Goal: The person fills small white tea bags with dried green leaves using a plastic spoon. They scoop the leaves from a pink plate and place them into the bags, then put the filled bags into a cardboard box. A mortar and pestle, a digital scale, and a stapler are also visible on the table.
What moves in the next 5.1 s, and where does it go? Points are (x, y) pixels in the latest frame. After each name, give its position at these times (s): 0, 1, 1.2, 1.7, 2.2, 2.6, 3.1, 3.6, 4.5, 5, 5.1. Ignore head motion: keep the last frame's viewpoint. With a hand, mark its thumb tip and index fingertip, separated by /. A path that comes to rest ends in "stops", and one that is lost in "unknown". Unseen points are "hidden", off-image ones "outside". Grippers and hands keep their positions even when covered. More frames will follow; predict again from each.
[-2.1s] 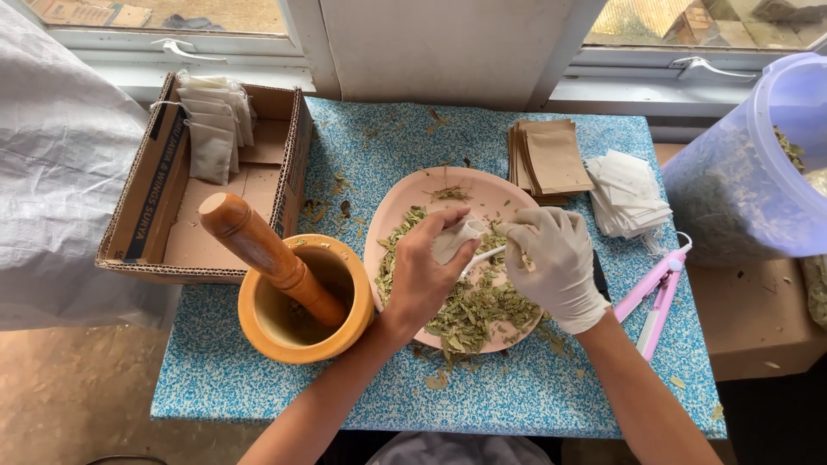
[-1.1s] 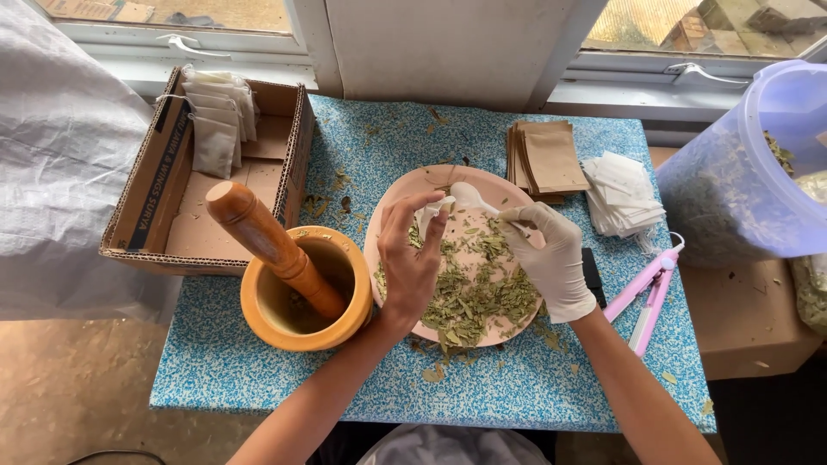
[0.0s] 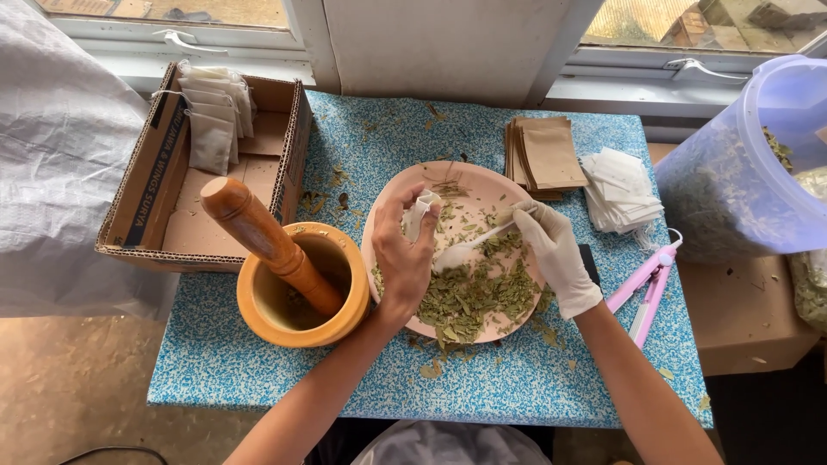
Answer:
small white tea bag: (419, 216) (434, 225) (435, 228) (447, 236) (454, 240) (458, 253) (473, 237) (461, 225) (440, 213) stops
white plastic spoon: (481, 239) (488, 242) (501, 237) (513, 222) (509, 225) (506, 232) (512, 235) (497, 236) (466, 264) (478, 225) (473, 240)
left hand: (436, 202)/(424, 185) (460, 224)/(441, 212) (460, 225)/(441, 217) (459, 242)/(449, 225) (501, 256)/(469, 220) (460, 225)/(462, 213) (492, 249)/(484, 212) (465, 237)/(462, 201) (448, 221)/(435, 185) (447, 218)/(430, 193) (446, 218)/(429, 192)
right hand: (513, 212)/(500, 221) (514, 209)/(500, 226) (541, 199)/(523, 218) (573, 193)/(547, 206) (564, 194)/(539, 210) (551, 202)/(529, 217) (545, 223)/(523, 230) (535, 246)/(519, 239) (491, 229)/(479, 245) (512, 210)/(494, 218) (498, 220)/(487, 230)

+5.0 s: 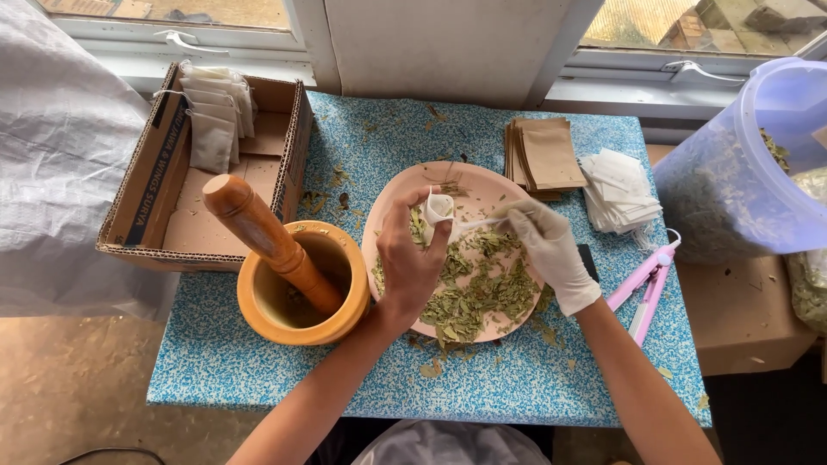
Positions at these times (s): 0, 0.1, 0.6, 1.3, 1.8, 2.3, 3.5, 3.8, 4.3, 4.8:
small white tea bag: (439, 211) (438, 209) (439, 210) (441, 209) (441, 211) (451, 226) (473, 241) stops
white plastic spoon: (478, 225) (473, 240) (496, 258) (508, 229) (468, 260) (535, 215) (502, 247) (514, 246) (517, 247) (527, 244)
left hand: (448, 218)/(430, 193) (447, 218)/(429, 192) (448, 217)/(430, 194) (452, 218)/(431, 194) (453, 221)/(433, 196) (465, 235)/(452, 208) (478, 258)/(476, 227) stops
right hand: (511, 210)/(494, 218) (498, 220)/(487, 230) (522, 214)/(504, 237) (553, 196)/(528, 214) (490, 227)/(480, 245) (592, 186)/(565, 203) (523, 240)/(512, 244) (550, 240)/(532, 242) (558, 239)/(534, 243) (573, 234)/(549, 238)

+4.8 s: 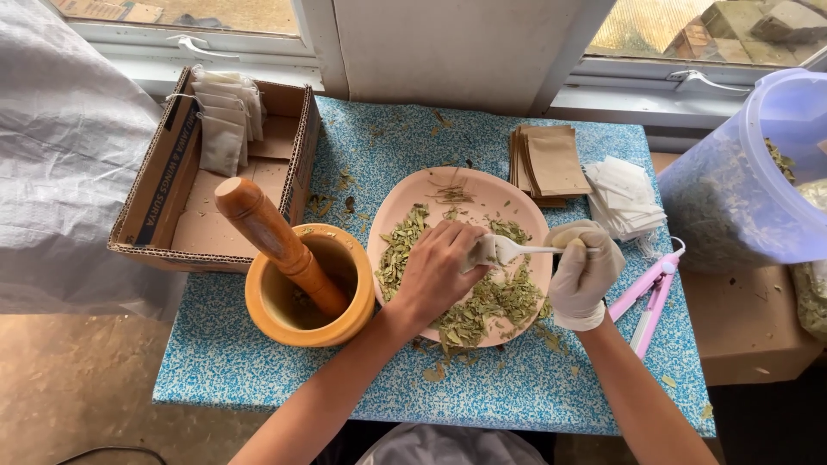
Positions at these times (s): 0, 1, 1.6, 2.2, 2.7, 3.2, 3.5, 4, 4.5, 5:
small white tea bag: (482, 251) (448, 223) (449, 223) (449, 222) (449, 222) (449, 222) (448, 222) (448, 223) (455, 232) (460, 239)
white plastic spoon: (532, 249) (493, 238) (488, 252) (488, 244) (480, 269) (516, 272) (482, 267) (471, 267) (536, 228) (511, 234)
left hand: (483, 268)/(483, 237) (463, 226)/(448, 198) (465, 228)/(450, 197) (462, 226)/(447, 196) (465, 228)/(447, 196) (464, 229)/(448, 199) (464, 229)/(447, 199) (463, 231)/(447, 199) (468, 241)/(459, 212) (471, 248)/(462, 219)
right hand: (578, 241)/(554, 244) (520, 216)/(505, 226) (518, 218)/(507, 224) (512, 218)/(506, 222) (499, 233)/(492, 245) (532, 210)/(522, 238) (503, 224)/(497, 245) (490, 236)/(486, 252) (598, 195)/(572, 214) (559, 245)/(540, 243)

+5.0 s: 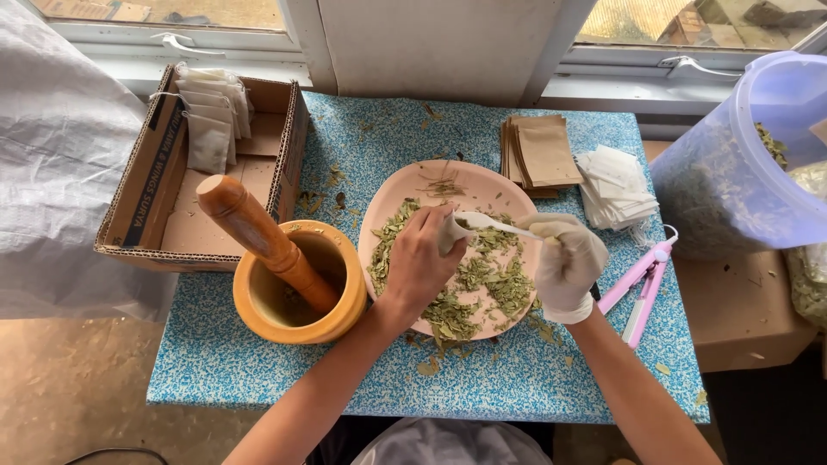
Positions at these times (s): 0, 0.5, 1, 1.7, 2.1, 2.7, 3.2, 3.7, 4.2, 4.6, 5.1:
small white tea bag: (451, 232) (444, 215) (446, 222) (444, 224) (444, 221) (447, 217) (453, 230) (456, 237) (456, 240) (462, 256) (469, 260)
white plastic spoon: (500, 226) (499, 227) (481, 237) (499, 210) (504, 226) (476, 248) (528, 217) (518, 219) (502, 231) (498, 241) (514, 241)
left hand: (462, 241)/(452, 212) (455, 219)/(441, 191) (457, 222)/(441, 193) (455, 222)/(440, 195) (455, 221)/(440, 189) (461, 223)/(444, 190) (462, 239)/(452, 209) (466, 247)/(459, 216) (487, 250)/(466, 220) (466, 232)/(466, 235) (473, 234)/(473, 239)
right hand: (548, 235)/(530, 234) (560, 187)/(533, 208) (503, 210)/(491, 226) (538, 188)/(519, 197) (540, 187)/(518, 207) (493, 215)/(486, 234) (595, 181)/(563, 201) (583, 193)/(552, 212) (548, 219)/(526, 227) (535, 221)/(514, 234) (571, 223)/(541, 230)

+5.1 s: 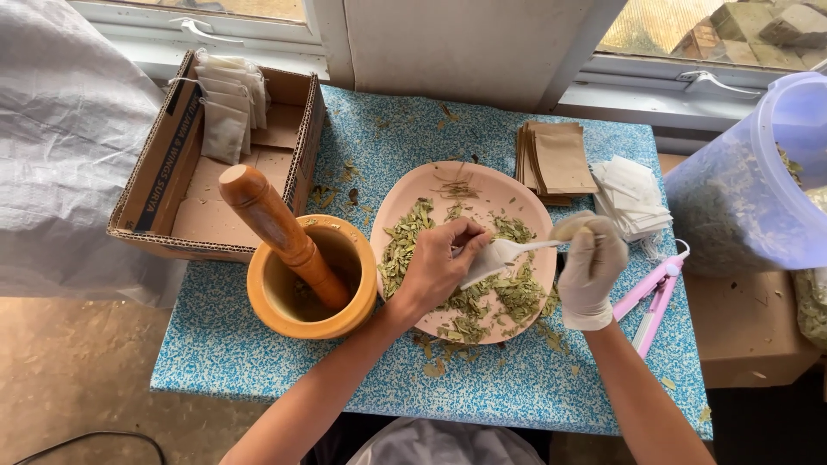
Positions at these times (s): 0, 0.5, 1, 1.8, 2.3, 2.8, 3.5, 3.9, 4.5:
small white tea bag: (482, 262) (460, 232) (467, 235) (470, 239) (474, 230) (477, 227) (447, 215) (428, 206) (435, 208)
white plastic spoon: (530, 245) (555, 212) (488, 245) (521, 247) (531, 233) (533, 234) (505, 216) (485, 241) (468, 266)
left hand: (488, 237)/(486, 241) (451, 210)/(458, 211) (451, 206)/(460, 213) (460, 212)/(463, 217) (501, 245)/(464, 191) (474, 242)/(471, 192) (455, 226)/(447, 177) (440, 213)/(422, 180) (447, 207)/(435, 176)
right hand: (589, 231)/(557, 236) (642, 202)/(603, 202) (492, 232)/(491, 223) (495, 236)/(492, 225) (508, 229)/(504, 236) (509, 223)/(503, 222) (542, 203)/(529, 208) (504, 228)/(498, 228) (481, 254)/(473, 252)

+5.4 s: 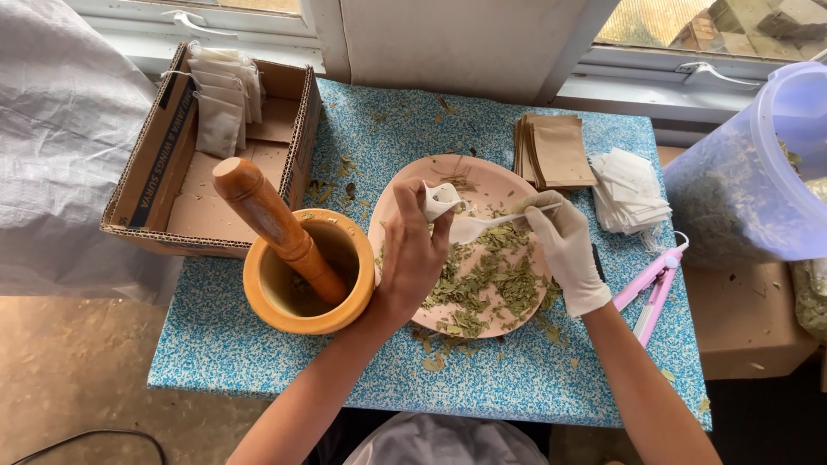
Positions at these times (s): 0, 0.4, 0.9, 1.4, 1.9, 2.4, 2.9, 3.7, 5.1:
small white tea bag: (441, 201) (447, 201) (453, 201) (459, 204) (472, 221) (474, 229) (473, 226) (449, 207) (446, 202)
white plastic spoon: (495, 222) (479, 246) (506, 250) (512, 223) (545, 213) (513, 238) (497, 238) (507, 208) (499, 219)
left hand: (452, 208)/(430, 192) (458, 209)/(445, 182) (458, 212)/(444, 184) (464, 221)/(452, 196) (473, 240)/(465, 212) (473, 247)/(469, 213) (472, 239)/(473, 207) (459, 216)/(451, 187) (456, 210)/(445, 179)
right hand: (528, 209)/(519, 205) (501, 228)/(490, 230) (534, 219)/(518, 228) (557, 199)/(541, 205) (596, 208)/(579, 209) (542, 243)/(526, 240) (518, 255)/(508, 244) (546, 198)/(531, 199) (538, 202)/(520, 206)

